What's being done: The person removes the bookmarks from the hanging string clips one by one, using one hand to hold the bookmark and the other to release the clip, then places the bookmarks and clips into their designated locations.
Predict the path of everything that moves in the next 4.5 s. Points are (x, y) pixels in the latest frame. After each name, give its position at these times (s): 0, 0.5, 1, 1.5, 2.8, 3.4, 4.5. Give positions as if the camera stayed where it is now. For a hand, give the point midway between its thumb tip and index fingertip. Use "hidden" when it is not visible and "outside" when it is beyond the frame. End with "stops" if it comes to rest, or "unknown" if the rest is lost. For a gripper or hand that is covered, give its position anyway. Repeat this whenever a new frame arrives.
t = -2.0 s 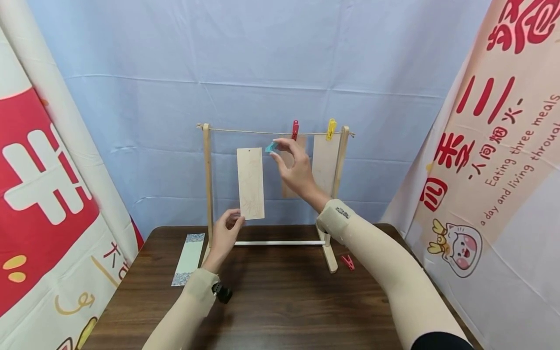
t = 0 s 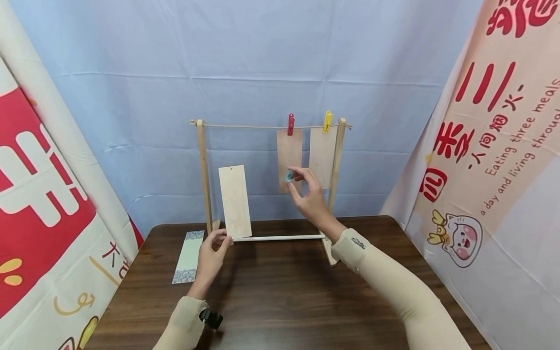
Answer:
pale wooden bookmark: (235, 202) (233, 207) (227, 213) (223, 219) (203, 233) (190, 240) (184, 252)
blue clothespin: (290, 176) (299, 185) (304, 195) (312, 202) (340, 219) (348, 226) (360, 233)
left hand: (237, 233) (234, 239) (227, 246) (220, 250) (199, 265) (185, 272) (176, 278)
right hand: (294, 176) (304, 185) (310, 196) (316, 202) (345, 219) (354, 225) (366, 232)

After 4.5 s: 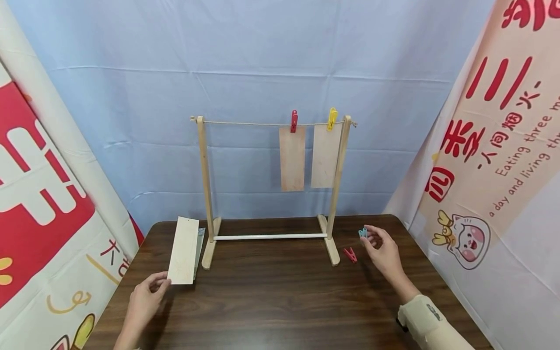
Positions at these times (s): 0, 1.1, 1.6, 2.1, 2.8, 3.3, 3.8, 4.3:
pale wooden bookmark: (184, 251) (189, 256) (188, 258) (188, 259) stops
blue clothespin: (363, 233) (363, 246) (361, 249) (359, 251) (358, 252) (358, 251) (357, 251) hidden
right hand: (369, 232) (369, 246) (367, 247) (366, 248) (365, 249) (365, 248) (366, 245) (362, 236)

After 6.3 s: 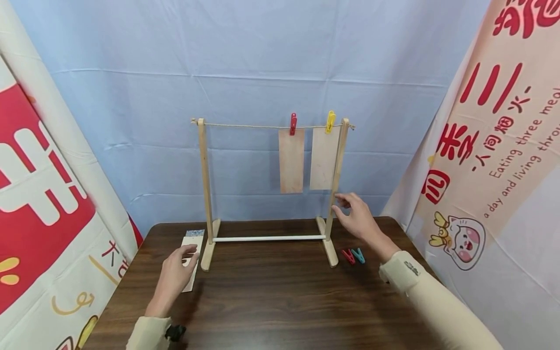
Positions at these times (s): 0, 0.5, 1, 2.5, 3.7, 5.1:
left hand: (204, 249) (222, 240) (236, 233) (261, 211) (277, 200) (290, 192)
right hand: (340, 202) (336, 193) (332, 184) (322, 155) (312, 134) (303, 122)

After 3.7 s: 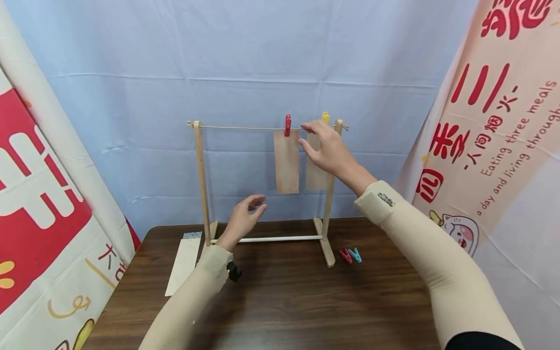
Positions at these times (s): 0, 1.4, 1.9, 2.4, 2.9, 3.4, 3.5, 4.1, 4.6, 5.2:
pinkish wooden bookmark: (287, 162) (287, 162) (287, 163) (287, 167) (287, 168) (285, 167) (285, 167) (284, 166) (281, 167) (278, 169)
left hand: (273, 201) (286, 192) (289, 194) (289, 198) (288, 199) (286, 198) (286, 198) (284, 197) (282, 198) (278, 200)
right hand: (306, 135) (298, 123) (294, 120) stops

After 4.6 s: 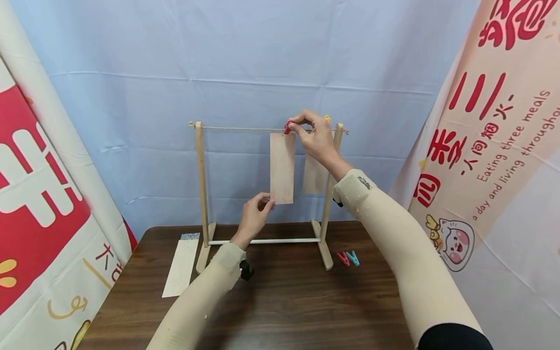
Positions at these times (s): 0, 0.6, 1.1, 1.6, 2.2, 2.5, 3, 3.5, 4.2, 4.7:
pinkish wooden bookmark: (282, 169) (278, 171) (275, 173) (272, 177) (266, 183) (263, 186) (259, 192) (257, 196) (252, 204) (250, 211)
red clothespin: (288, 127) (287, 126) (289, 128) (293, 141) (297, 153) (298, 158) (299, 169) (300, 176) (304, 190) (308, 202)
left hand: (282, 200) (278, 202) (275, 204) (272, 208) (266, 213) (263, 216) (261, 223) (258, 228) (253, 235) (249, 241)
right hand: (296, 126) (295, 125) (296, 130) (301, 141) (304, 153) (305, 159) (306, 169) (306, 176) (311, 191) (315, 201)

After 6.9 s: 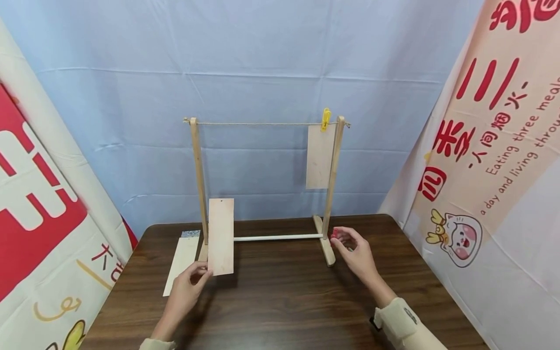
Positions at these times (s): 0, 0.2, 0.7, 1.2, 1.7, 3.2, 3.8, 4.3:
pinkish wooden bookmark: (221, 236) (216, 240) (205, 246) (195, 250) (183, 257) (178, 262) (176, 267) (177, 270)
red clothespin: (335, 235) (337, 237) (343, 243) (348, 247) (349, 252) (351, 260) stops
left hand: (219, 269) (214, 271) (202, 277) (189, 282) (177, 288) (169, 289) stops
right hand: (340, 235) (341, 237) (347, 241) (352, 247) (356, 252) (360, 261) stops

